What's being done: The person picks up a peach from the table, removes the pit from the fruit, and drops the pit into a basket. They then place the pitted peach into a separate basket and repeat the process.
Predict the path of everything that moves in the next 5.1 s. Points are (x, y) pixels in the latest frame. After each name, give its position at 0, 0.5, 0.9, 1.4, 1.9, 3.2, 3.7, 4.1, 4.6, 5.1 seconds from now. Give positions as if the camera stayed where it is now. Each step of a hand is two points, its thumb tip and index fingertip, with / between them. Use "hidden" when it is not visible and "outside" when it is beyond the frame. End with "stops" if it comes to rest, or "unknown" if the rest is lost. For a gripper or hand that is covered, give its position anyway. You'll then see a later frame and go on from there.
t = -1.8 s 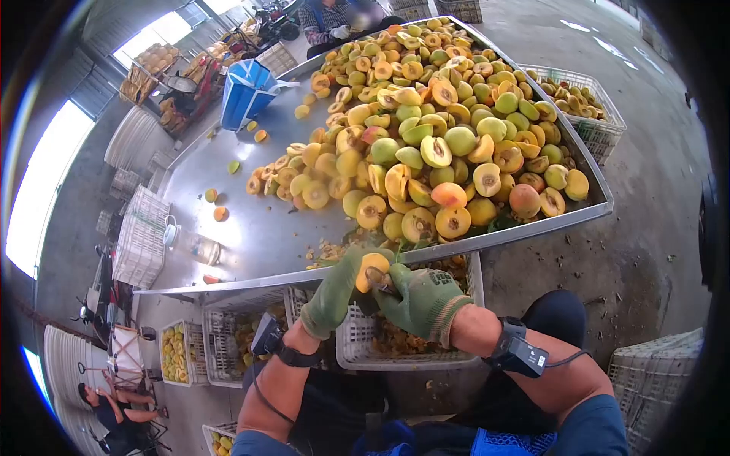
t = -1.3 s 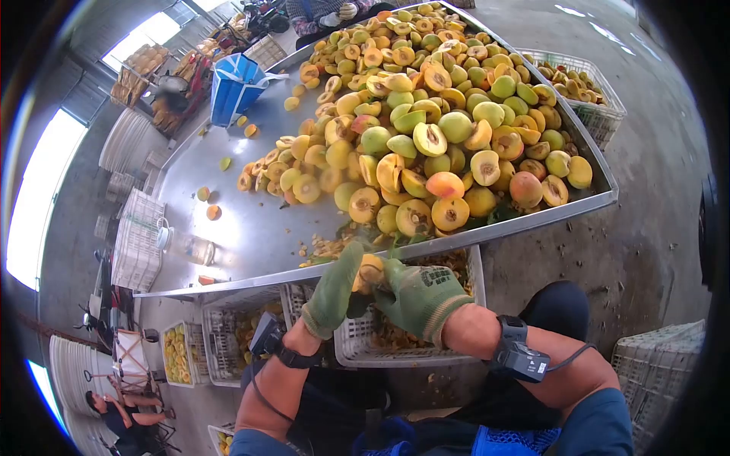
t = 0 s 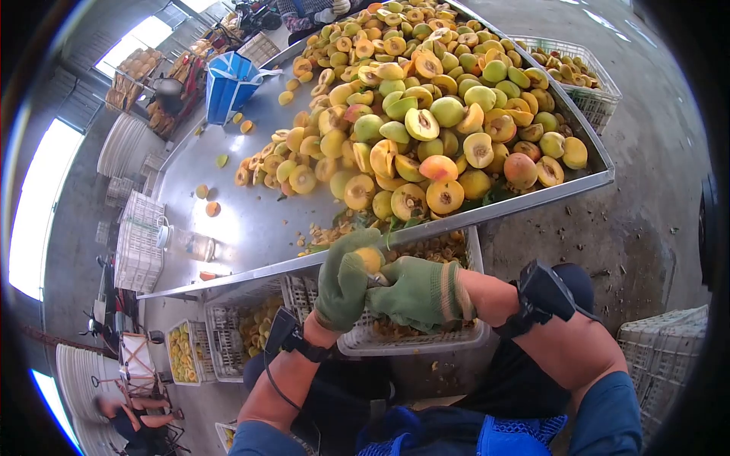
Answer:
metal pitting knife: (380, 279) (377, 291) (374, 333) (377, 361) (386, 337) (393, 216) (382, 257) (389, 267) (388, 276) (387, 283)
yellow peach half: (368, 262) (368, 272) (372, 312) (354, 334) hidden hidden hidden hidden hidden hidden
yellow peach half: (358, 192) (358, 192) (358, 192) (358, 192) (358, 192) (365, 245) (355, 255) (377, 263) stops
left hand: (352, 261)/(368, 236) (349, 276)/(364, 247) (346, 305)/(379, 274) (318, 314)/(372, 288) (282, 327)/(280, 309) (345, 226)/(358, 211) (332, 244)/(352, 227) (361, 244)/(376, 231) (363, 248)/(374, 239) (366, 266)/(367, 242)
right hand: (368, 301)/(379, 312) (361, 315)/(375, 325) (367, 365)/(389, 375) (373, 379)/(389, 400) (377, 359)/(389, 374) (381, 231)/(391, 234) (377, 273)/(389, 260) (388, 280)/(396, 258) (379, 293)/(392, 280) (381, 309)/(388, 314)

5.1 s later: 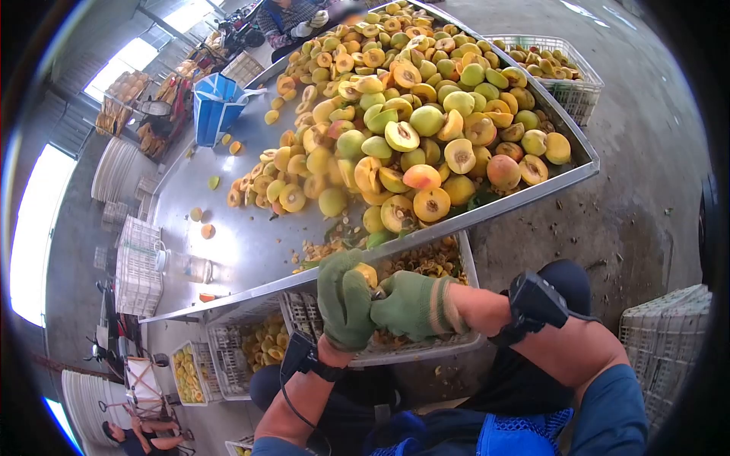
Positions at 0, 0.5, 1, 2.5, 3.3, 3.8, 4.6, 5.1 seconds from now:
metal pitting knife: (378, 294) (384, 297) (375, 315) (403, 339) (389, 243) (361, 287) (375, 277) (374, 283)
yellow peach half: (365, 276) (377, 280) (370, 296) hidden hidden hidden hidden hidden
yellow peach half: (397, 212) (397, 212) (397, 212) (397, 212) (366, 249) (340, 271) (368, 270) (368, 269)
left hand: (354, 280)/(354, 256) (365, 276)/(371, 260) (359, 301)/(363, 273) (347, 228)/(334, 229) (339, 244)/(362, 236) (319, 263)/(332, 250) (352, 261)/(359, 246) (351, 261)/(364, 249)
right hand: (374, 319)/(381, 323) (381, 320)/(391, 323) (378, 341)/(391, 355) (385, 348)/(394, 349) (368, 260)/(381, 248) (355, 301)/(370, 292) (365, 296)/(374, 283) (366, 299)/(376, 292)

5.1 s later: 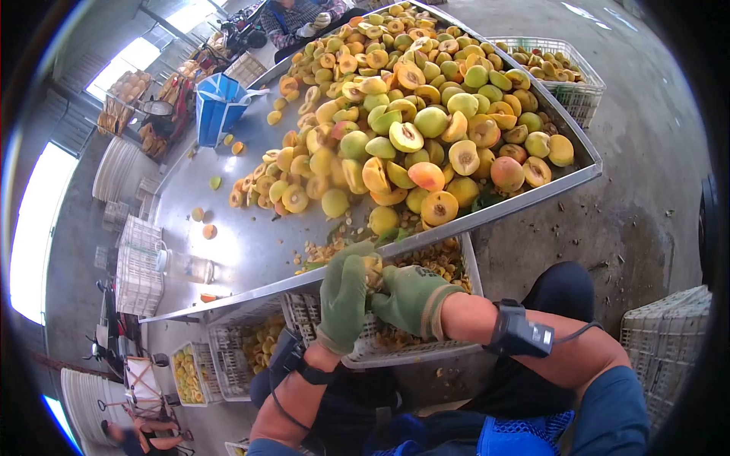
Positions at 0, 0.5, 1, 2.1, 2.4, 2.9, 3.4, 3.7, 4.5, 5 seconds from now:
metal pitting knife: (378, 284) (377, 289) (379, 294) (383, 305) (384, 309) (371, 327) (384, 422) (385, 379) (372, 250) (372, 251)
yellow peach half: (372, 270) (372, 275) (374, 280) (376, 283) (380, 288) (355, 295) hidden hidden hidden hidden
yellow peach half: (383, 220) (383, 220) (383, 220) (383, 220) (383, 220) (383, 220) (383, 220) (383, 220) (324, 258) (348, 268)
left hand: (355, 262)/(368, 250) (356, 265)/(368, 256) (350, 263)/(373, 250) (374, 283)/(378, 251) (373, 291)/(384, 263) (320, 279)/(365, 255) (263, 343)/(266, 335) (307, 263)/(299, 259) (314, 272)/(330, 223) (332, 266)/(348, 239)
right hand: (370, 300)/(380, 293) (367, 307)/(375, 300) (379, 306)/(386, 286) (382, 326)/(393, 336) (379, 344)/(389, 350) (375, 344)/(385, 369) (373, 447)/(401, 448) (374, 403)/(402, 401) (361, 269)/(370, 271) (358, 262)/(369, 250)

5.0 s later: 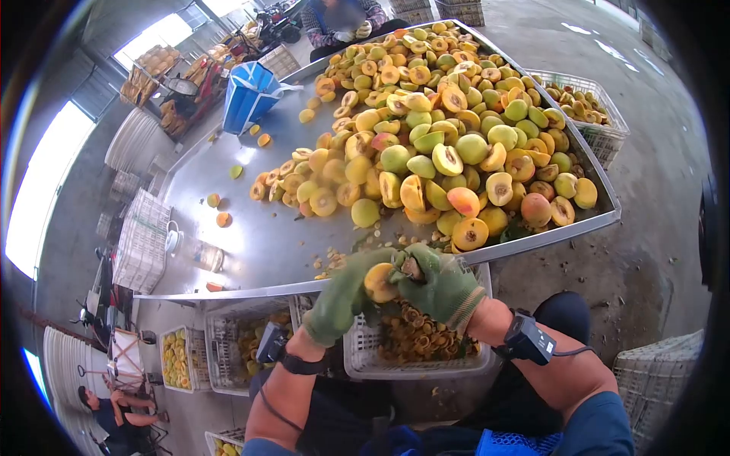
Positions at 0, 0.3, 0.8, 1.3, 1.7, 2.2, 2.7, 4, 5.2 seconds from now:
metal pitting knife: (408, 268) (401, 276) (403, 290) (401, 294) (399, 297) (400, 300) (400, 304) hidden hidden
yellow peach half: (381, 282) (373, 274) (396, 279) (401, 279) (398, 280) (399, 288) (397, 291) stops
left hand: (370, 278)/(384, 253) (351, 259)/(375, 248) (373, 261)/(396, 252) (387, 266)/(403, 259) (386, 274)/(393, 259) (386, 266)/(409, 269) (383, 274)/(400, 272) (383, 270)/(407, 279) (386, 276)/(399, 275)
right hand: (394, 277)/(405, 266) (398, 288)/(410, 282) (402, 304)/(410, 287) (399, 305)/(410, 286) (393, 312)/(402, 294) (416, 298)/(417, 288) (395, 317)/(398, 303) (412, 313)/(417, 299) (394, 321)/(395, 315)

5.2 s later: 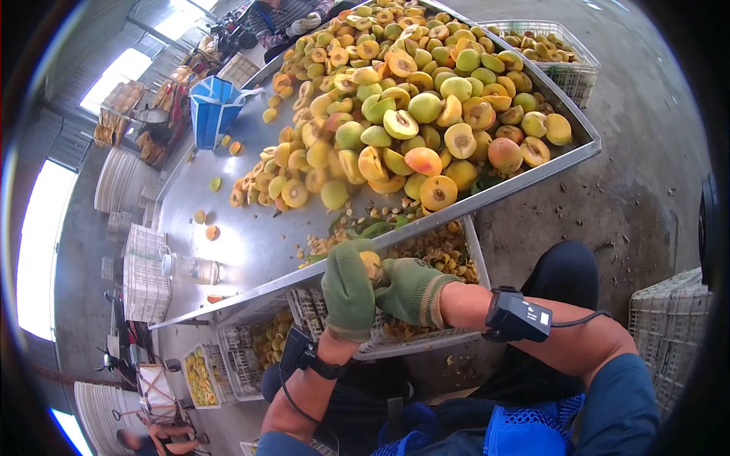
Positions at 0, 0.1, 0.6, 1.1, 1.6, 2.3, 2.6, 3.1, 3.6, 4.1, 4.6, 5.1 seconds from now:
metal pitting knife: hidden hidden (385, 277) (388, 284) (384, 286) (379, 308) (377, 345) (372, 344) (403, 324) (421, 303) (383, 224) (367, 246)
yellow peach half: (370, 267) (370, 266) (378, 261) (388, 270) (385, 271) (380, 289) (379, 315) (346, 320) hidden hidden hidden hidden
yellow peach half: (351, 165) (351, 165) (351, 165) (351, 165) (351, 165) (351, 165) (351, 165) (351, 165) (351, 165) (351, 165) (319, 209) (346, 241)
left hand: (345, 250)/(366, 248) (345, 252)/(366, 248) (357, 252)/(375, 246) (375, 251)/(391, 257) (366, 262)/(384, 252) (349, 273)/(384, 265) (336, 300)/(380, 281) (314, 301)/(358, 302) (290, 346)/(285, 335) (340, 197)/(324, 175) (310, 212)/(319, 192) (350, 245)/(348, 215)
right hand: (371, 296)/(374, 289) (371, 297)/(375, 291) (379, 301)/(388, 312) (388, 306)/(396, 308) (383, 316)/(389, 325) (379, 335)/(384, 355) (385, 356)/(385, 380) (369, 361)/(390, 370) (398, 345)/(427, 333) (410, 324)/(432, 309) (374, 245)/(385, 250) (364, 258)/(381, 252)

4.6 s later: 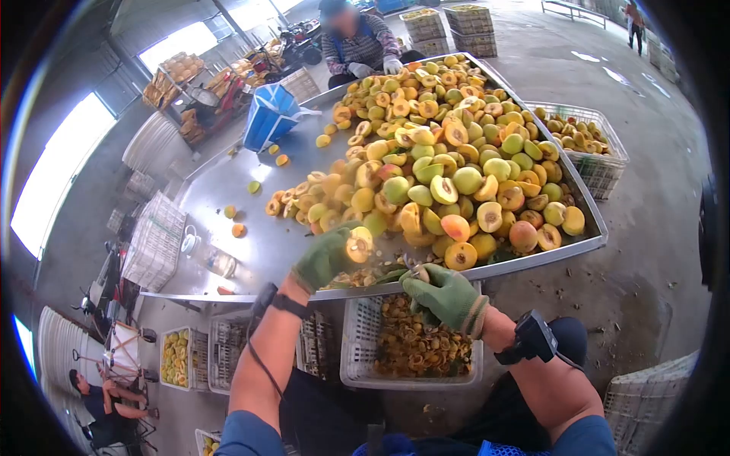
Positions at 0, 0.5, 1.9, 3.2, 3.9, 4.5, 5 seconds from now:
metal pitting knife: (415, 271) (394, 286) (391, 320) (391, 330) (394, 337) (389, 330) (393, 330)
yellow peach half: (359, 244) (377, 277) (381, 315) (387, 319) (378, 323) (390, 312) (398, 315)
left hand: (354, 245)/(364, 229) (382, 281)/(385, 256) (374, 295)/(390, 306) (383, 300)/(395, 306) (389, 314)/(395, 317) (378, 300)/(394, 300) (388, 299)/(405, 302)
right hand: (404, 286)/(411, 292) (390, 295)/(404, 293) (388, 331)/(398, 328) (385, 342)/(390, 342) (387, 349)/(392, 349) (380, 343)/(388, 362) (382, 345)/(395, 360)

